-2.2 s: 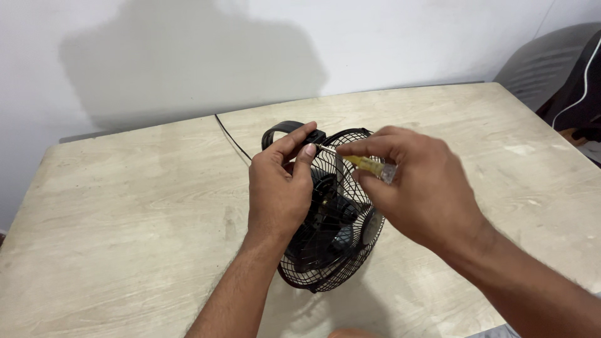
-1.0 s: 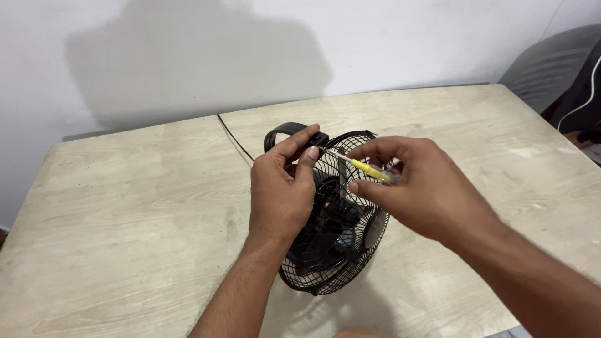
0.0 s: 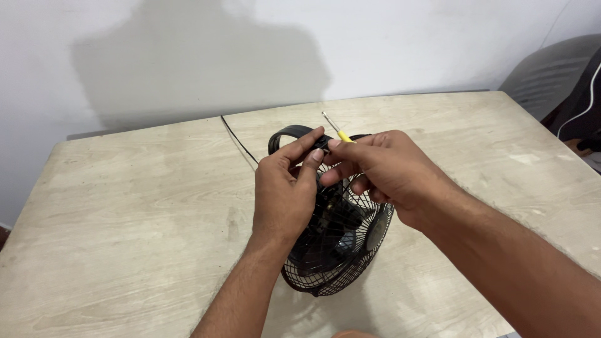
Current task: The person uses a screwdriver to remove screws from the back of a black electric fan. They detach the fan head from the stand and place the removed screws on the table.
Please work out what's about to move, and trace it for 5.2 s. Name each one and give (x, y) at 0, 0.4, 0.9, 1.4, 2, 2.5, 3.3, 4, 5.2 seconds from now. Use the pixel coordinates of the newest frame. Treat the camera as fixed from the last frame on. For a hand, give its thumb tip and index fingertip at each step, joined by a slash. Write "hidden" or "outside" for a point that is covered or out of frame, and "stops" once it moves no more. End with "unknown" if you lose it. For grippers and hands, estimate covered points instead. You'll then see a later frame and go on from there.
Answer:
black electric fan: (332, 218) (333, 219) (333, 218) (334, 218) (345, 210) stops
yellow screwdriver: (345, 138) (344, 136) (350, 134) (350, 139) (366, 141) (368, 149) (405, 161) (487, 165) (464, 178)
small black plastic clip: hidden hidden hidden hidden (289, 168) hidden hidden (447, 169) (448, 193)
small metal screw: (327, 152) (327, 154) (327, 155) (329, 155) (338, 158) (346, 161) (374, 167) hidden (454, 187)
left hand: (320, 151)/(323, 132) (321, 152)/(323, 131) (321, 153)/(323, 132) (324, 157)/(322, 133) (315, 154)/(300, 129) (338, 157)/(344, 147) (365, 164)/(361, 159) (451, 178)/(440, 166) (454, 198)/(443, 193)
right hand: (332, 147)/(329, 167) (331, 147)/(330, 166) (332, 149)/(329, 154) (332, 163)/(337, 150) (347, 163)/(348, 150) (356, 156)/(348, 157) (382, 172)/(380, 167) (476, 177)/(468, 175) (457, 184)/(458, 182)

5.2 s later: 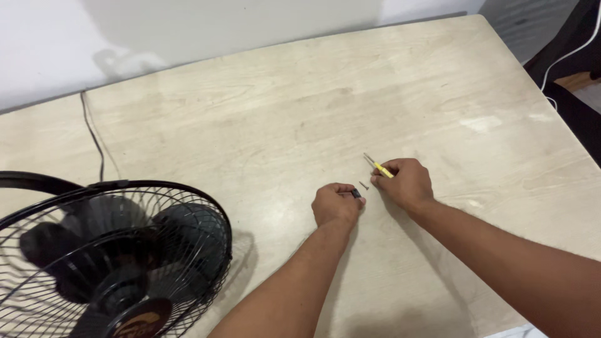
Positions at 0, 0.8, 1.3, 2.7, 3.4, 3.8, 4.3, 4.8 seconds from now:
black electric fan: (108, 263) (108, 263) (108, 263) (94, 256) (131, 246) (151, 247) (164, 241) (93, 298)
yellow screwdriver: (383, 170) (387, 172) (288, 191) (229, 201) (180, 189) (163, 189) (242, 180) (271, 212)
left hand: (362, 200)/(353, 191) (342, 189)/(341, 199) (247, 226)/(263, 219) outside (27, 286)/(64, 261) (71, 276)/(97, 272) (35, 270)/(64, 264) (23, 182)/(62, 216)
right hand: (372, 179)/(377, 175) (373, 176)/(374, 180) (274, 203)/(272, 213) (183, 232)/(221, 182) (152, 274)/(174, 161) (141, 278)/(160, 160) (208, 198)/(226, 179) (260, 223)/(262, 205)

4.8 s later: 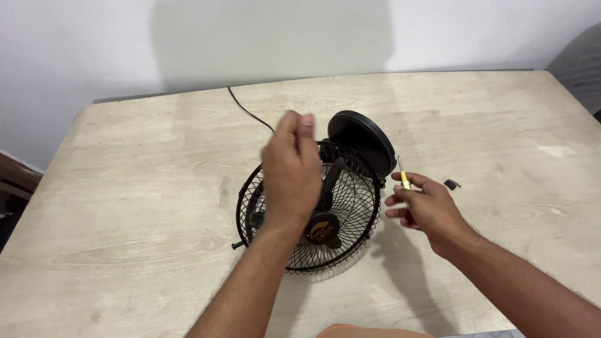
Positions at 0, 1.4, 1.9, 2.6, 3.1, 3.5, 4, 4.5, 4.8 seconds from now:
yellow screwdriver: (405, 180) (387, 206) (384, 203) (383, 201) (377, 194) (379, 193) stops
left hand: (309, 114)/(314, 142) (358, 178)/(368, 177) (354, 177)/(368, 177) (352, 180)/(368, 177) (353, 183)/(366, 178) (351, 180)/(364, 178) (369, 189)/(358, 185) (359, 181)/(359, 181) (364, 184)/(358, 183)
right hand: (398, 187)/(393, 177) (393, 209)/(380, 216) (387, 209)/(376, 214) (384, 206)/(376, 210) (384, 198)/(371, 199) (382, 198)/(382, 201) (386, 192)/(379, 191) (394, 190)/(379, 188) (387, 193)/(375, 190)

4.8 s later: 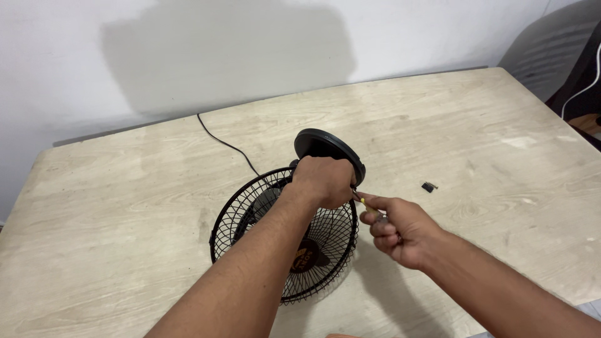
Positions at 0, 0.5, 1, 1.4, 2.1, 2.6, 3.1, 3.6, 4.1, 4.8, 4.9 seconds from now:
black electric fan: (304, 226) (305, 226) (305, 225) (303, 225) (303, 225) (302, 225) (290, 221) stops
yellow screwdriver: (367, 206) (372, 208) (370, 209) (368, 205) (373, 216) (370, 208) (371, 205) (379, 202) (378, 201) stops
left hand: (348, 197)/(342, 196) (340, 194)/(343, 194) (338, 191)/(350, 186) (336, 192)/(349, 187) (338, 190)/(347, 193) (335, 190)/(342, 195) (356, 202)/(359, 211) (362, 201)/(356, 190) (366, 200)/(358, 191) (364, 209)/(364, 208) (365, 205)/(359, 199)
right hand: (371, 202)/(360, 200) (374, 198)/(363, 202) (372, 204)/(365, 210) (365, 214)/(362, 203) (379, 207)/(359, 219) (376, 210)/(369, 212) (378, 213)/(370, 210) (384, 207)/(379, 201) (380, 205)/(381, 204) (386, 198)/(381, 202) (384, 199)/(381, 200)

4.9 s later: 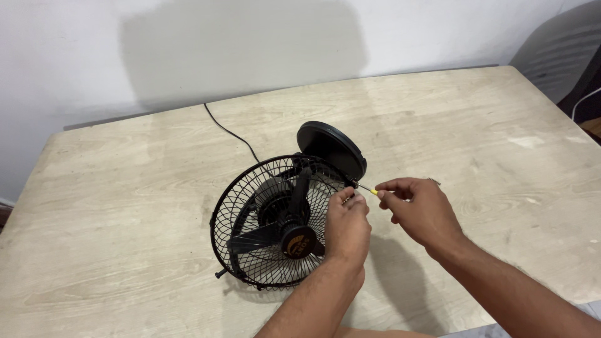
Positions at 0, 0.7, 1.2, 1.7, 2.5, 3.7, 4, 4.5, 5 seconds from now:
yellow screwdriver: (376, 192) (375, 197) (374, 198) (380, 201) (374, 196) (392, 181) (384, 180) stops
left hand: (360, 200)/(356, 194) (363, 196)/(354, 187) (362, 195)/(356, 186) (363, 195)/(357, 186) (366, 193)/(360, 186) (367, 189)/(359, 186) (364, 192)/(368, 187) (365, 196)/(371, 189) (357, 202)/(365, 195)
right hand: (381, 195)/(378, 196) (378, 195)/(382, 203) (374, 202)/(375, 195) (371, 205)/(377, 192) (370, 199)/(364, 194) (378, 191)/(382, 205) (369, 186)/(367, 195) (363, 190)/(366, 189) (362, 194)/(362, 190)

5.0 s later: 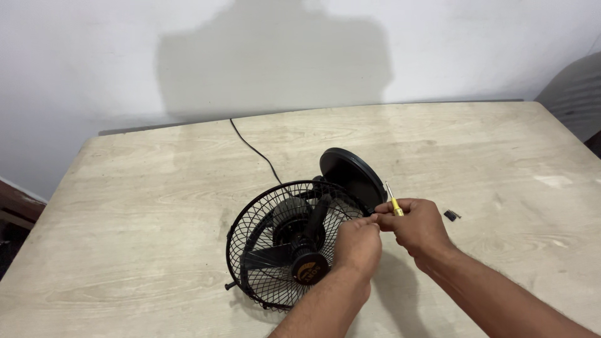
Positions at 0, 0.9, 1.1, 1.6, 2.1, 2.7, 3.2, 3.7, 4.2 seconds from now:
yellow screwdriver: (396, 207) (396, 235) (396, 213) (397, 207) (413, 219) (476, 239) (483, 221) (485, 217) (494, 220)
small metal screw: hidden hidden hidden hidden (389, 221) (434, 222) (463, 223) (460, 218) (460, 218)
left hand: (372, 227)/(380, 221) (374, 231)/(384, 226) (373, 231)/(377, 222) (374, 232)/(377, 222) (378, 234)/(378, 228) (454, 242)/(457, 245) (463, 224)/(464, 225) (458, 220)/(462, 224) (438, 223)/(442, 225)
right hand: (376, 219)/(377, 215) (377, 213)/(379, 228) (375, 216)/(379, 224) (380, 216)/(377, 217) (396, 227)/(390, 224) (456, 244)/(452, 244) (466, 228)/(468, 230) (472, 218)/(472, 220) (479, 220)/(476, 222)

